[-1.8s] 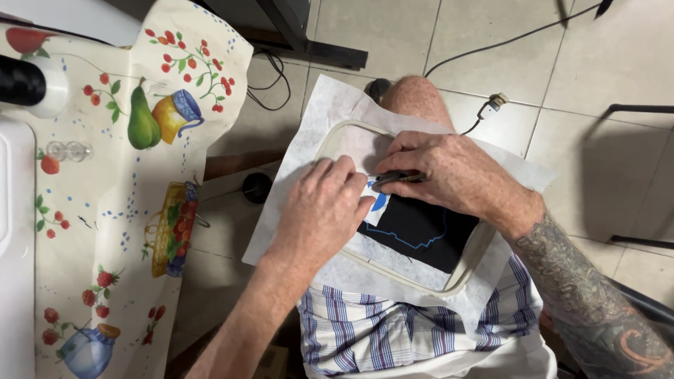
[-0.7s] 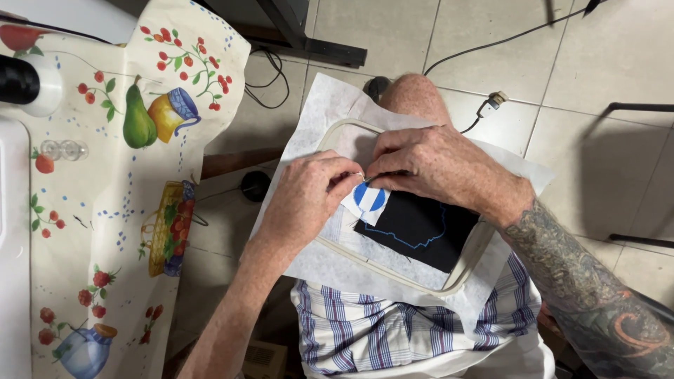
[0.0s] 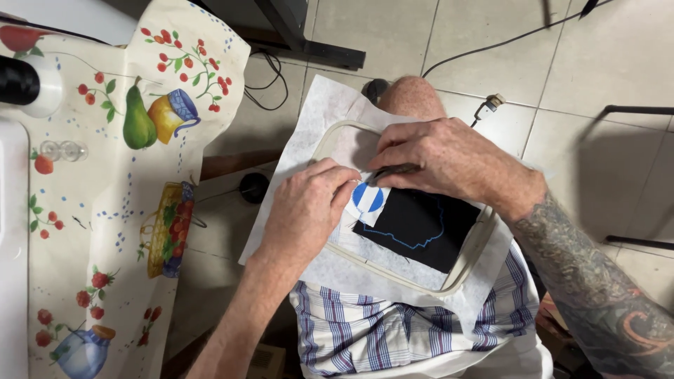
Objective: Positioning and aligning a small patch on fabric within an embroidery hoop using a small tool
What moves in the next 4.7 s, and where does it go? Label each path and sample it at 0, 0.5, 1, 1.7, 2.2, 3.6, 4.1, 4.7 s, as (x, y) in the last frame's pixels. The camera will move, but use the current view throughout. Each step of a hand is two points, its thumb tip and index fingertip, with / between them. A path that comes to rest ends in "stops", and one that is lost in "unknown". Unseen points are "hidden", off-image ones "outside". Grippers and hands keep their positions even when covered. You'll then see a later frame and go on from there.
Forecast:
small dark thread snips: (392, 171) (421, 171) (415, 170) (403, 165) (402, 162) (399, 162) (399, 161) (405, 164)
left hand: (352, 185)/(359, 177) (376, 177)/(386, 163) (375, 174)/(375, 173) stops
right hand: (378, 187)/(369, 167) (417, 187)/(406, 169) (406, 189)/(395, 164) (394, 187)/(384, 169) (384, 183)/(379, 171) (381, 187)/(377, 175) (379, 186)/(376, 176) (391, 183)/(388, 174)

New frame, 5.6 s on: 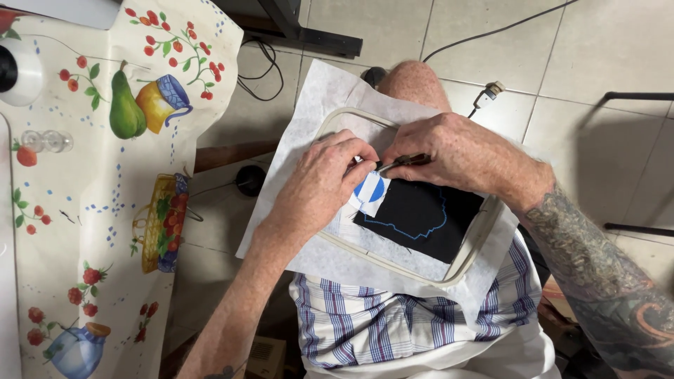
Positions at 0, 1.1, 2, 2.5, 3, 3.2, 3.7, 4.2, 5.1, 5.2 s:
embroidery hoop with stabilizer and fabric patch: (400, 198) (399, 197) (380, 208) (396, 203) (399, 201) stops
small dark thread snips: (404, 161) (405, 174) (408, 185) (401, 179) (407, 178) stops
left hand: (375, 164)/(375, 161) (372, 160)/(372, 159) (348, 175)/(351, 170) (365, 171)/(368, 174) (365, 164)/(363, 170) (367, 170)/(360, 168) (372, 179)/(373, 168) (373, 172)/(375, 168) stops
right hand: (385, 178)/(388, 166) (382, 179)/(378, 163) (386, 194)/(385, 170) (382, 188)/(378, 164) (390, 188)/(387, 163) (386, 186)/(382, 165) stops

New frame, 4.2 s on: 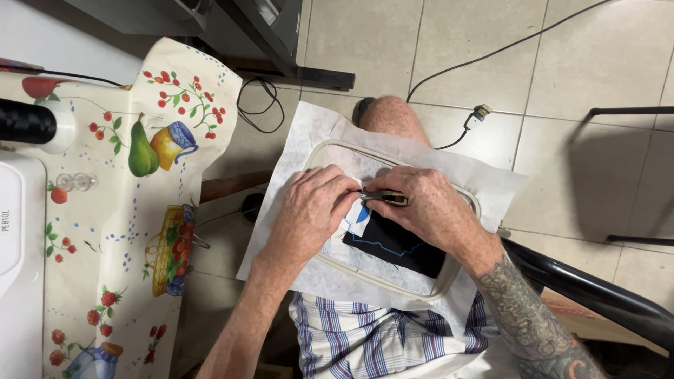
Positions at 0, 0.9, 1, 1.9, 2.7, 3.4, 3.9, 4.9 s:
embroidery hoop with stabilizer and fabric patch: (383, 221) (386, 221) (385, 221) (475, 232) (380, 232) (384, 228) (382, 227) (376, 222)
small dark thread snips: (383, 196) (388, 198) (385, 196) (517, 217) (456, 157) (444, 197) (406, 205) (396, 196)
small black fabric scrap: hidden (356, 189) (355, 189) hidden (64, 305) stops
left hand: (356, 195)/(357, 192) (357, 193)/(355, 190) (357, 193)/(355, 190) (236, 245)/(237, 242) (278, 239)/(266, 210) (361, 201)/(375, 165) (374, 181)/(375, 175) (367, 181)/(374, 183)
right hand: (371, 204)/(365, 187) (373, 206)/(370, 189) (370, 204)/(368, 188) (498, 230)/(499, 213) (433, 169)/(437, 151) (419, 208)/(420, 183) (391, 217)/(390, 194) (378, 202)/(378, 184)

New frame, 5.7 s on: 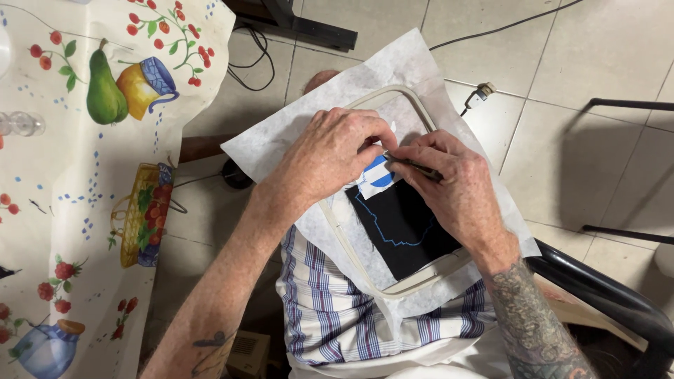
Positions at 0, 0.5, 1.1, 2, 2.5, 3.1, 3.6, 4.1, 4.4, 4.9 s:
small dark thread snips: (415, 166) (415, 162) (412, 164) (414, 154) (412, 154) (416, 157) (406, 154) (405, 158) (422, 151) (414, 156)
left hand: (382, 144)/(390, 152) (380, 140)/(392, 148) (377, 141)/(389, 150) (380, 146)/(374, 154) (373, 143)/(374, 154) (378, 146)/(375, 149) (371, 142)/(373, 152) (374, 142)/(371, 151) (372, 147)/(377, 151) (377, 159)/(371, 153)
right hand: (393, 169)/(393, 153) (389, 169)/(392, 152) (389, 167)/(387, 152) (393, 169)/(386, 144) (391, 167)/(384, 146) (397, 174)/(388, 145) (390, 167)/(381, 147) (392, 165)/(383, 151) (407, 165)/(399, 142) (399, 175)/(388, 146)

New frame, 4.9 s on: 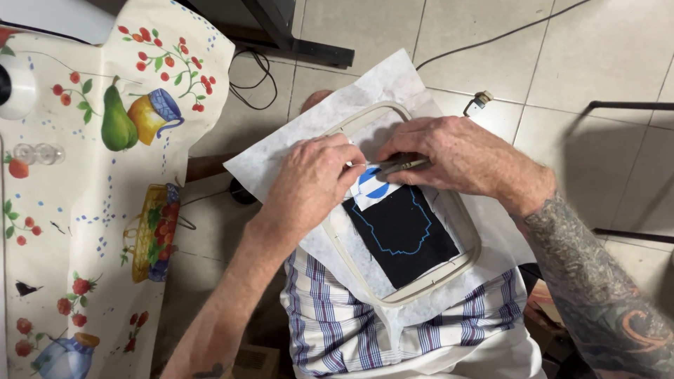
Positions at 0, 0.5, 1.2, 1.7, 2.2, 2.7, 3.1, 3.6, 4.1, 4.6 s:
embroidery hoop with stabilizer and fabric patch: (385, 205) (386, 203) (385, 203) (402, 199) stops
small dark thread snips: (400, 165) (393, 157) (391, 157) (424, 158) (415, 150) (418, 151) (408, 144) (409, 149) (486, 158) (464, 166)
left hand: (367, 169)/(362, 164) (367, 166)/(361, 167) (367, 164)/(361, 169) (390, 159)/(386, 158) (386, 154)/(380, 161) (389, 159)/(382, 162) (386, 157)/(378, 162) (385, 158)/(378, 162) (398, 155)/(395, 149) (405, 165)/(397, 161)
right hand: (386, 184)/(376, 157) (380, 177)/(373, 159) (378, 173)/(373, 164) (403, 179)/(395, 157) (395, 169)/(391, 156) (402, 174)/(391, 154) (399, 167)/(390, 158) (401, 169)/(393, 158) (461, 166)/(471, 145) (445, 180)/(444, 153)

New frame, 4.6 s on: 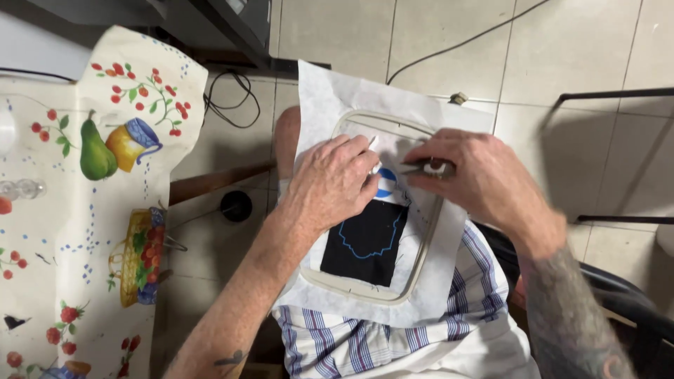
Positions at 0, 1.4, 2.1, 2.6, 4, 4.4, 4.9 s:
small dark thread snips: (428, 168) (406, 162) (413, 158) (410, 159) (405, 160) stops
left hand: (375, 172)/(367, 169) (375, 161)/(370, 166) (368, 158)/(382, 159) (378, 158)/(376, 161) (366, 161)/(375, 165) (371, 166)/(369, 164) (366, 163)/(372, 158)
right hand: (411, 184)/(408, 158) (391, 172)/(386, 163) (398, 179)/(386, 152) (392, 179)/(383, 158) (391, 177)/(382, 158) (391, 176)/(382, 158) (388, 174)/(378, 162)

